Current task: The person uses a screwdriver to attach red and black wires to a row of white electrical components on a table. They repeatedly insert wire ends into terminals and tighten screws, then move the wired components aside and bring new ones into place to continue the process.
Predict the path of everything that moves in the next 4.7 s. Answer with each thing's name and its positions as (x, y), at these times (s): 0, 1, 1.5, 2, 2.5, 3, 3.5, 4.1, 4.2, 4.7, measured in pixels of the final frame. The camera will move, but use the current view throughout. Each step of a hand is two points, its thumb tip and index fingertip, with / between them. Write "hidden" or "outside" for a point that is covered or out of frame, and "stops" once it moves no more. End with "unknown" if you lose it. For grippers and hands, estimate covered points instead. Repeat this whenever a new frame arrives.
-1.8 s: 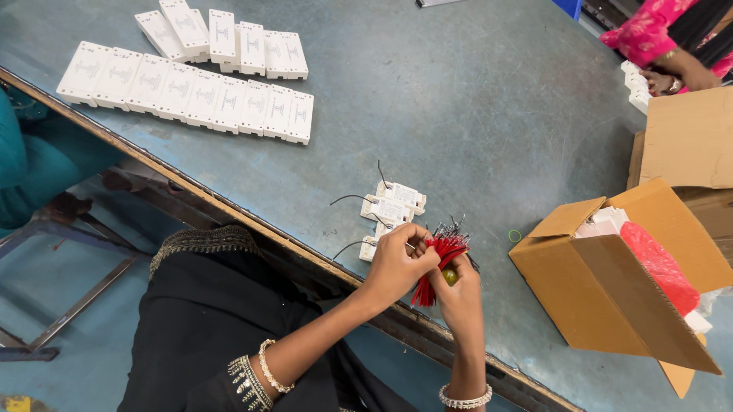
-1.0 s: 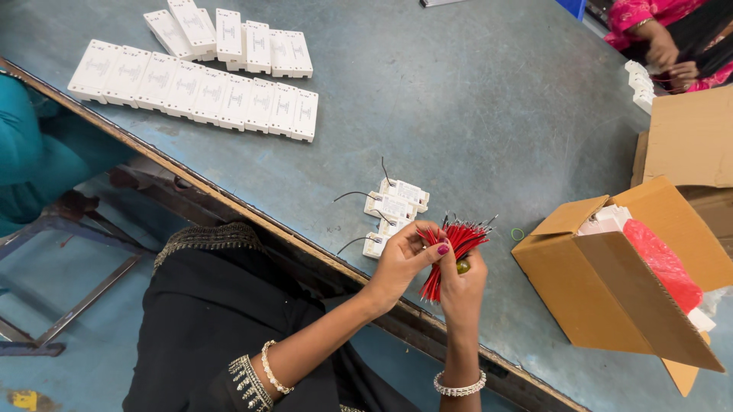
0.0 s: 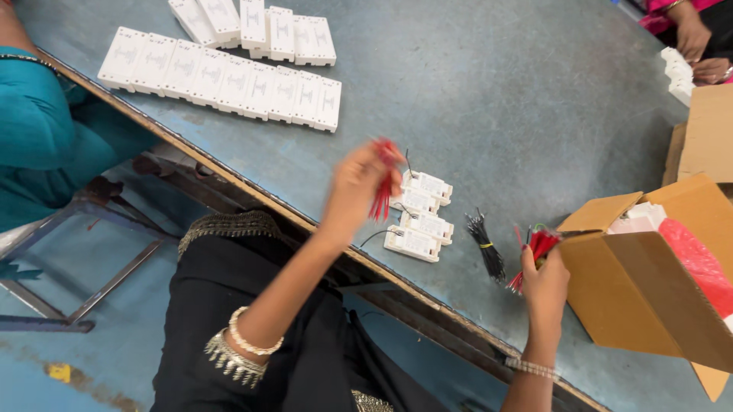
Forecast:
yellow-handled screwdriver: (467, 250) (434, 223) (426, 221) (429, 220) (448, 202) (440, 202) stops
banded bundle of red wires: (535, 252) (508, 254) stops
small bunch of loose red wires: (384, 183) (392, 211) (400, 211) (396, 211) (434, 182) (421, 191) (422, 197) (429, 201) (430, 203) (425, 200)
left hand: (385, 158)/(400, 159) (395, 224)/(390, 219) (394, 224)/(391, 221) (396, 217)/(392, 215) (422, 187)/(427, 180) (412, 199)/(408, 197) (410, 202)/(405, 201) (414, 202)/(414, 201) (418, 201)/(417, 202) (406, 203)/(408, 201)
right hand: (525, 246)/(539, 251) (475, 193)/(470, 228) (462, 195)/(465, 225) (470, 193)/(467, 225) (492, 177)/(485, 206) (481, 174)/(479, 205) (475, 171)/(478, 202) (480, 173)/(478, 203) (482, 173)/(478, 202) (485, 177)/(481, 206)

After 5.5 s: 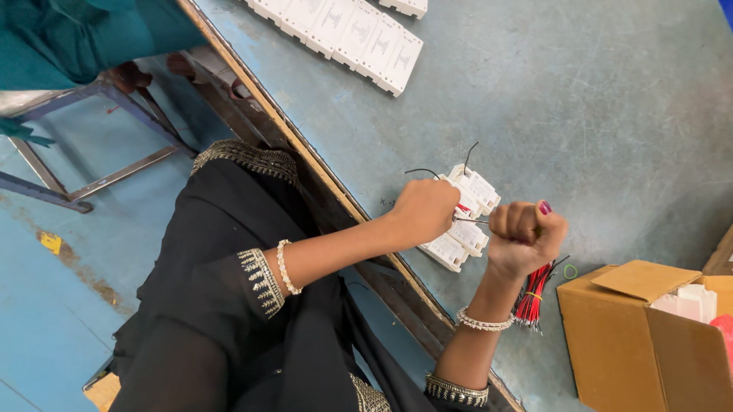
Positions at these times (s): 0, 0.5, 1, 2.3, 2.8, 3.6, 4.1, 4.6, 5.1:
yellow-handled screwdriver: (488, 222) (482, 222) (480, 220) (482, 228) (483, 187) stops
small bunch of loose red wires: (463, 208) (460, 212) (465, 215) (447, 158) (446, 170) (441, 168) (442, 169) (450, 175) (452, 180)
left hand: (445, 212)/(441, 210) (451, 215)/(443, 213) (450, 221)/(447, 214) (445, 168)/(435, 166) (441, 175)/(439, 169) (439, 183)/(434, 179) (438, 187)/(432, 183) (441, 187)/(436, 179) (443, 188)/(439, 180)
right hand: (549, 209)/(534, 240) (536, 205)/(529, 236) (536, 202)/(528, 235) (542, 210)/(530, 241) (544, 152)/(534, 190) (531, 157)/(525, 194) stops

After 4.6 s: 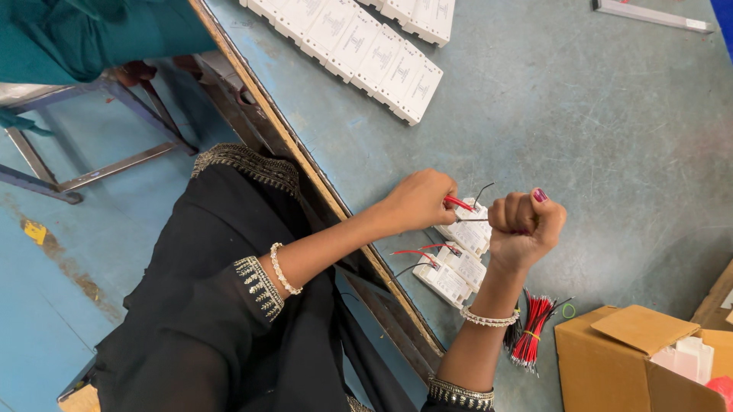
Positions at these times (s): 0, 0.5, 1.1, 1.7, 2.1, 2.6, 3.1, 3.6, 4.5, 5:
yellow-handled screwdriver: (488, 220) (488, 219) (510, 215) (511, 213) (515, 214) (516, 215) (516, 215) (512, 214) (506, 304) (503, 351)
small bunch of loose red wires: (458, 203) (461, 208) (455, 152) (500, 152) (503, 188) (491, 189) (490, 189) (488, 198) (488, 166) (509, 300)
white wired component: (464, 235) (464, 235) (443, 209) (493, 206) stops
left hand: (448, 213)/(444, 205) (450, 215)/(447, 205) (449, 157)/(437, 159) (471, 162)/(469, 163) (480, 186)/(481, 178) (470, 191)/(468, 189) (468, 197)/(466, 193) (467, 193)/(466, 191) (466, 168)/(467, 190) (499, 300)/(506, 316)
right hand: (541, 198)/(536, 231) (544, 194)/(536, 228) (579, 205)/(556, 234) (577, 201)/(555, 230) (577, 202)/(555, 232) (575, 200)/(556, 231) (576, 199)/(557, 229) (572, 193)/(554, 225) (605, 203)/(578, 234) (489, 330)/(492, 327)

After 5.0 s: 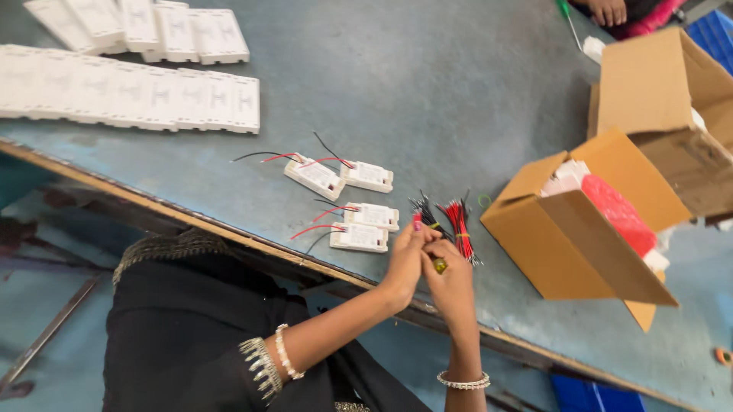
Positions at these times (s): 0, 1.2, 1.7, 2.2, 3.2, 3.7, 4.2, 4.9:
yellow-handled screwdriver: (440, 264) (252, 137) (313, 157) (325, 178) (342, 185) (242, 163) (188, 137) (282, 148)
small bunch of loose red wires: (419, 222) (518, 278) stops
white wired component: (359, 238) (359, 238) (361, 244) (365, 252) (358, 248) (350, 205) (366, 89) hidden
white wired component: (371, 216) (371, 216) (371, 223) (374, 231) (362, 226) (360, 191) (381, 78) hidden
white wired component: (315, 177) (315, 177) (337, 189) (338, 202) (354, 206) (359, 176) (390, 66) hidden
white wired component: (368, 176) (368, 176) (373, 179) (371, 187) (370, 186) (387, 164) (413, 75) hidden
left hand: (420, 227)/(434, 236) (264, 140)/(262, 143) (325, 170)/(315, 173) (337, 209)/(329, 180) (346, 205)/(349, 177) (254, 179)/(265, 171) (210, 148)/(224, 146) (282, 159)/(289, 154)
right hand: (420, 254)/(422, 251) (370, 262)/(375, 190) (366, 260)/(367, 192) (373, 265)/(368, 209) (357, 263)/(355, 196) (345, 211)/(355, 164) (360, 99)/(382, 65) unknown

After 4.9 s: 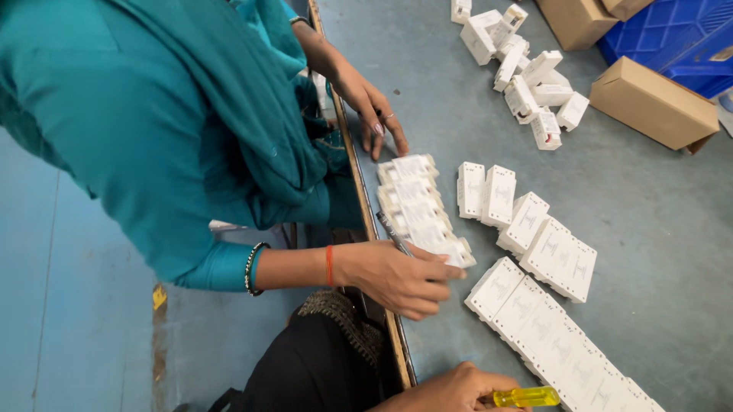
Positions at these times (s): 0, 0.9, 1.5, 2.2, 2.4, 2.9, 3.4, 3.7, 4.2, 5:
yellow-handled screwdriver: (518, 398) (506, 399) (500, 381) outside outside outside outside outside (524, 404) (525, 403)
group of four white components: (601, 387) outside outside outside outside outside outside outside outside outside
left hand: outside/(517, 406) outside (502, 404)/(506, 408) outside outside outside outside outside outside outside

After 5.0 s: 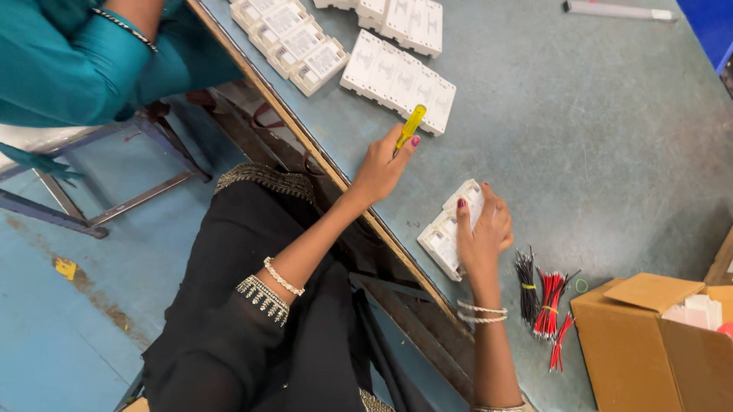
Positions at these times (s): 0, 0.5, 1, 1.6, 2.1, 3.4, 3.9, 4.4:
yellow-handled screwdriver: (409, 129) (390, 67) (385, 70) (399, 68) (423, 96) (424, 102) (553, 260) (471, 276)
group of four white components: (454, 229) (461, 234) (461, 234) (461, 234) (461, 234) (461, 234) (461, 234) (465, 239)
group of three white components: (421, 94) (427, 100) (425, 95) (448, 106) (495, 121) (511, 176) (535, 192) (513, 200)
left hand: (415, 138)/(403, 148) (395, 86)/(386, 79) (389, 83)/(377, 71) (401, 88)/(392, 77) (418, 110)/(412, 98) (418, 116)/(411, 110) (525, 262)/(516, 245) (528, 202)/(541, 169)
right hand: (462, 203)/(487, 184) (417, 75)/(460, 71) (409, 75)/(452, 72) (430, 77)/(457, 82) (505, 129)/(527, 107) (502, 193)/(508, 159) (569, 257)/(571, 237) (448, 268)/(470, 245)

